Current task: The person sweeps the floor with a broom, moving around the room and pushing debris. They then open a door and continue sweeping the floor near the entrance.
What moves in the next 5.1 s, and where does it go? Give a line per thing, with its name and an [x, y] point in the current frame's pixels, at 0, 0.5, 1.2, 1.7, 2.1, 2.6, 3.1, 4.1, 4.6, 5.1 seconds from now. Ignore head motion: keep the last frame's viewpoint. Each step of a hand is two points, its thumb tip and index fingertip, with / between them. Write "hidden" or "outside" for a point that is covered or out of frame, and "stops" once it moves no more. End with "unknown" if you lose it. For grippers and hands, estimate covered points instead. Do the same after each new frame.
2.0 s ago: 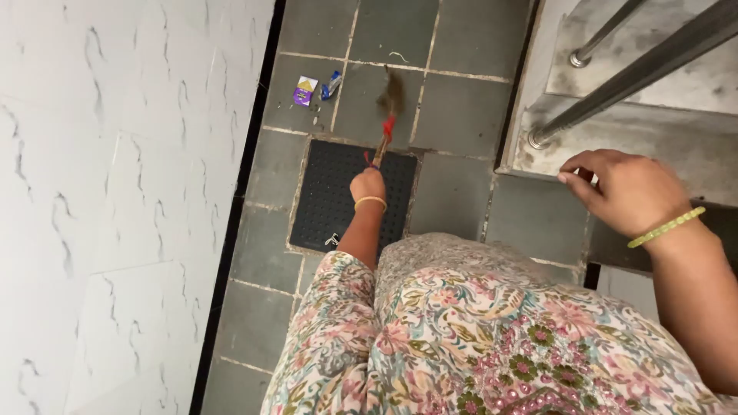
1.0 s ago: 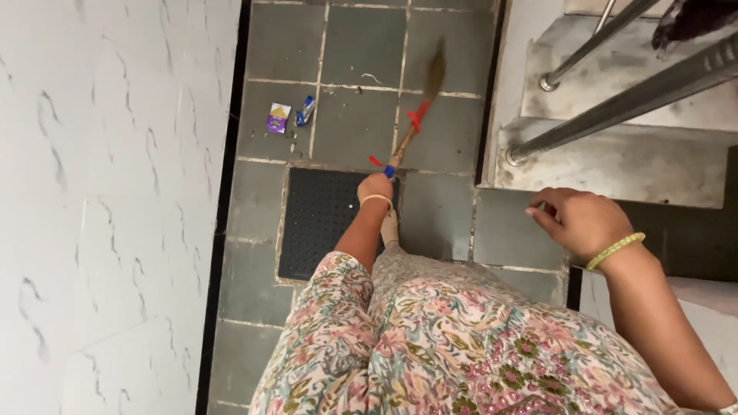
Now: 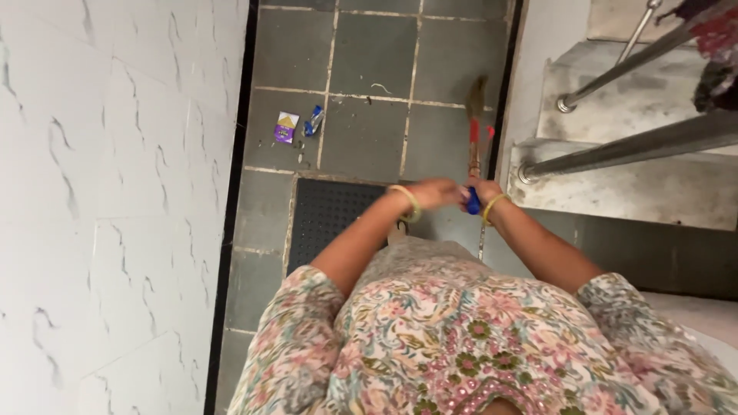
grass broom with red and blue handle: [474, 136] [418, 143] [452, 122] [472, 103] [414, 135] [515, 168] [451, 139] [380, 143] [407, 132] [426, 156]
left hand: [466, 197]/[459, 196] [330, 189]/[330, 187] [344, 176]/[341, 170] [350, 169]/[345, 162] [369, 155]/[367, 146] [438, 164]/[440, 155] [416, 150]/[416, 144] [318, 163]/[321, 159] [326, 166]/[328, 162] [311, 186]/[313, 183]
right hand: [466, 181]/[464, 183] [448, 179]/[453, 182] [473, 162]/[483, 167] [468, 160]/[476, 165] [459, 184]/[466, 186] [527, 225]/[529, 216] [491, 201]/[499, 195] [457, 177]/[453, 161] [471, 170]/[471, 163] [501, 146]/[500, 143]

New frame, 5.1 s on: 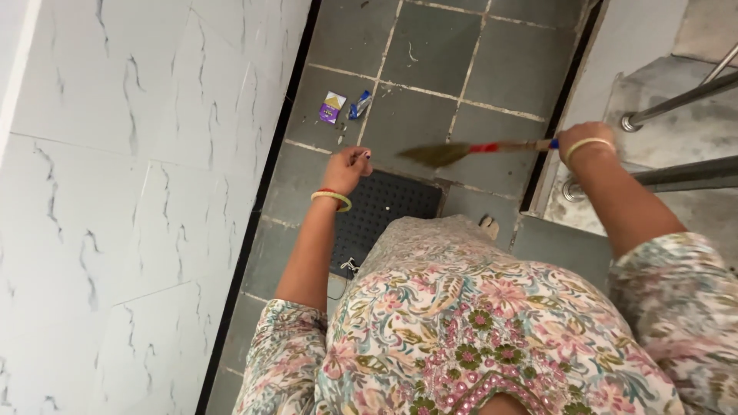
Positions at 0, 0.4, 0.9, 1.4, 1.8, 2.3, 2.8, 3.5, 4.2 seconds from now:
grass broom with red and blue handle: [482, 148] [444, 108] [422, 147] [380, 118] [386, 154] [371, 104] [372, 145] [337, 146] [389, 84]
left hand: [365, 156]/[367, 154] [363, 162]/[365, 159] [347, 171]/[348, 169] [328, 179]/[330, 178] [328, 178]/[328, 176] [306, 190]/[308, 188] [292, 206]/[294, 204] [305, 184]/[308, 183] [298, 183]/[300, 181]
right hand: [566, 147]/[565, 144] [516, 156]/[523, 147] [492, 151]/[490, 148] [460, 146]/[463, 133] [457, 149]/[452, 145] [437, 129]/[441, 124] [432, 142]/[433, 138] [410, 153]/[414, 142] [440, 113]/[450, 106]

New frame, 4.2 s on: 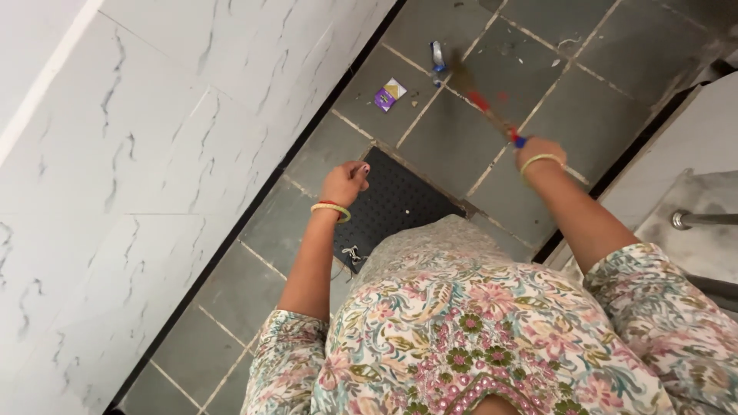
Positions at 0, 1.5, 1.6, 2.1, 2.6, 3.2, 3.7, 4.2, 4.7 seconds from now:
grass broom with red and blue handle: [480, 101] [364, 113] [366, 116] [439, 73] [296, 88] [351, 48] [354, 64] [328, 20] [407, 15]
purple and white packet: [389, 95] [389, 95] [389, 95] [389, 95] [389, 95] outside outside outside outside
left hand: [364, 168]/[364, 166] [313, 60]/[308, 56] [300, 49]/[294, 42] outside outside outside outside outside outside
right hand: [519, 148]/[530, 145] [424, 126]/[432, 123] [427, 127]/[433, 125] [458, 121]/[467, 129] [349, 114]/[363, 121] [368, 109]/[383, 112] [380, 105]/[387, 107] [356, 76]/[370, 81] [412, 65]/[419, 75]

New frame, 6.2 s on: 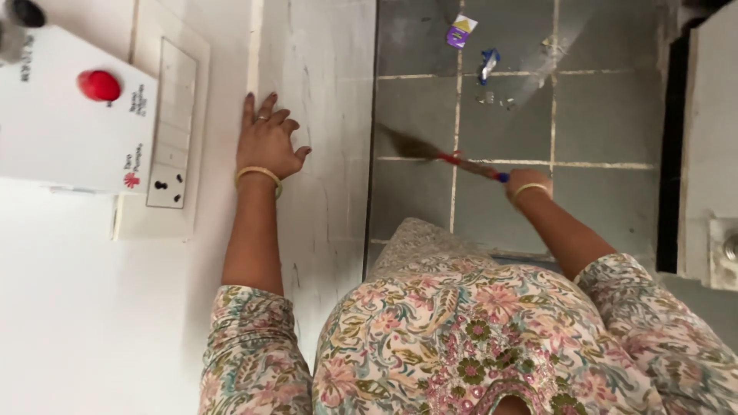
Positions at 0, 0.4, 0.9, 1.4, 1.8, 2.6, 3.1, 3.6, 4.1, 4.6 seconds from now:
grass broom with red and blue handle: [447, 158] [424, 113] [473, 111] [414, 91] [457, 51] [438, 5] outside outside outside outside
left hand: [305, 150]/[292, 130] [308, 151]/[292, 132] [306, 149]/[291, 129] [314, 85]/[299, 65] outside outside outside outside stops
right hand: [508, 184]/[517, 188] [475, 167]/[486, 164] [510, 153]/[514, 151] [481, 116]/[489, 114] [498, 75]/[508, 80] [495, 27]/[500, 31] outside outside outside outside

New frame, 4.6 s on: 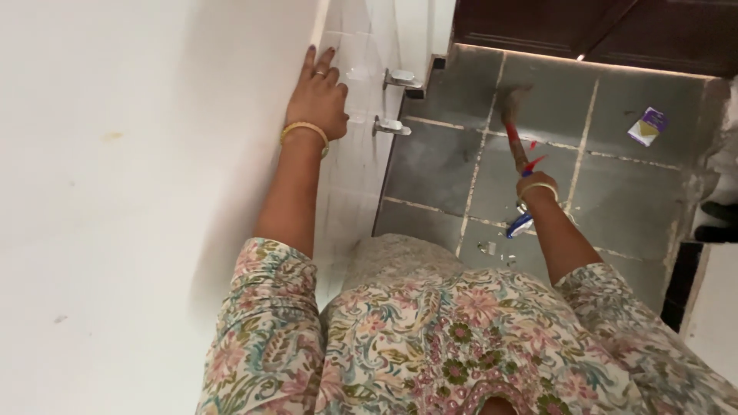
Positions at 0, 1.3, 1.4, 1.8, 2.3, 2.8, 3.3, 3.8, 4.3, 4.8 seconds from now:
grass broom with red and blue handle: [513, 134] [515, 189] [536, 177] [508, 84] [539, 63] [532, 55] [517, 69] [611, 80] [539, 161] [568, 137]
left hand: [345, 118]/[335, 95] [400, 124]/[399, 95] [415, 124]/[415, 97] [426, 82]/[433, 60] [433, 36]/[437, 20] [438, 43]/[443, 30] [479, 28]/[489, 15] [487, 45]/[502, 35] [492, 73]/[507, 62] [512, 104]/[529, 97]
right hand: [522, 183]/[531, 186] [575, 238]/[581, 238] [580, 230]/[588, 235] [543, 155]/[555, 162] [539, 118]/[547, 126] [555, 104]/[562, 110] [559, 140]/[571, 146] [598, 151]/[604, 158] [586, 213]/[590, 216] [585, 232]/[590, 236]

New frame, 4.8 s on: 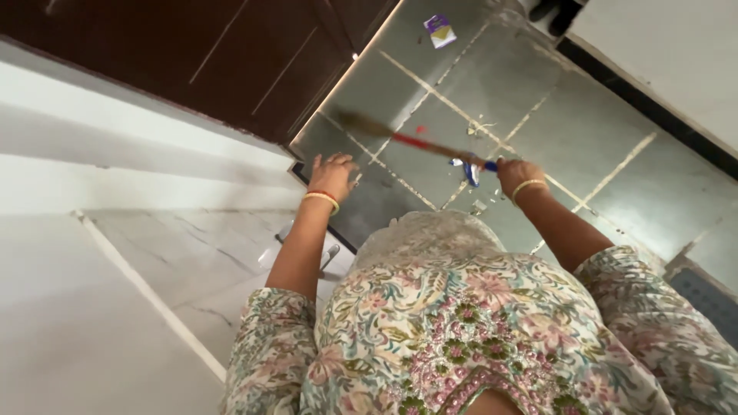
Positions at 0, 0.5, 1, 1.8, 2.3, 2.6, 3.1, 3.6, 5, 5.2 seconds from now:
grass broom with red and blue handle: [409, 141] [484, 131] [583, 245] [490, 145] [503, 252] [438, 181] [520, 181] [502, 211] [595, 196] [644, 201]
crumpled blue wrapper: [470, 171] [470, 171] [470, 171] [441, 94] [442, 80] stops
left hand: [355, 183]/[357, 167] [395, 126]/[404, 115] [396, 123]/[407, 115] [367, 114]/[379, 104] [380, 117]/[391, 110] [376, 114]/[387, 108] [370, 111]/[378, 106] [377, 108]/[386, 102] [546, 165]/[555, 157] [542, 157]/[549, 151]
right hand: [499, 170]/[505, 166] [555, 206]/[568, 207] [531, 292]/[534, 303] [501, 242]/[510, 242] [484, 278]/[492, 280] [441, 227]/[447, 233] [532, 280]/[544, 285] [489, 257]/[489, 261] [605, 269]/[607, 272] [672, 304]/[677, 310]

